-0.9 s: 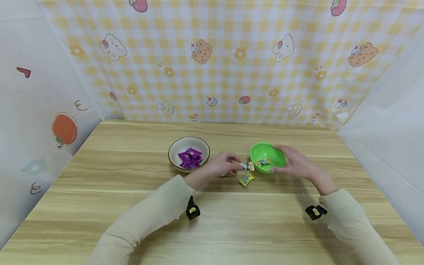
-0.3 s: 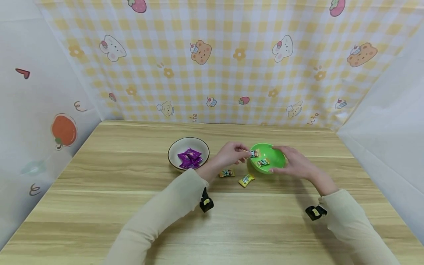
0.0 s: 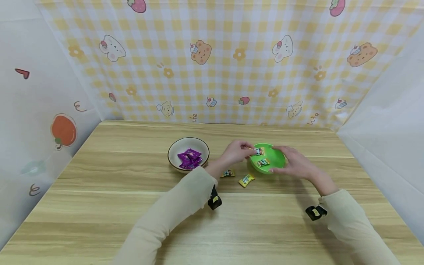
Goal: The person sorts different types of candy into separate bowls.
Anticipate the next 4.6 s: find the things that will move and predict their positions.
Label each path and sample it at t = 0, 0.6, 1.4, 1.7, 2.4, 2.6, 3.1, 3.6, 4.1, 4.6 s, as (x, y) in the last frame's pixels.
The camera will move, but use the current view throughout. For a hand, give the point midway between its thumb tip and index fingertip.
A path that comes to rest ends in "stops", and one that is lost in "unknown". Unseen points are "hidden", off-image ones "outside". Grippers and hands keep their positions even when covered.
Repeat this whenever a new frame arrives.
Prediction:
yellow-orange wrapped candy: (259, 152) (262, 161) stops
yellow-orange wrapped candy: (228, 173) (228, 173) (228, 173) (228, 173) (229, 172) (229, 173) (229, 171) (232, 168) (242, 162) (252, 154)
left hand: (255, 152) (263, 153) (240, 163) (235, 170) (229, 173) (229, 174) (229, 175) (235, 171) (246, 164) (257, 156)

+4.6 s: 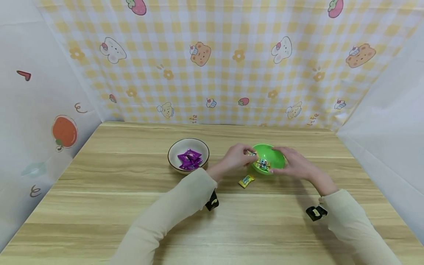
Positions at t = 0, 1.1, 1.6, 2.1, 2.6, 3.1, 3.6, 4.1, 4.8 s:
yellow-orange wrapped candy: (252, 155) (263, 159) stops
yellow wrapped candy: (246, 181) (246, 181) (246, 181) (246, 181) (249, 179) (250, 180) (251, 179) (250, 175) (255, 152)
left hand: (256, 156) (262, 152) (246, 169) (243, 180) (245, 182) (245, 184) (246, 183) (244, 178) (250, 154)

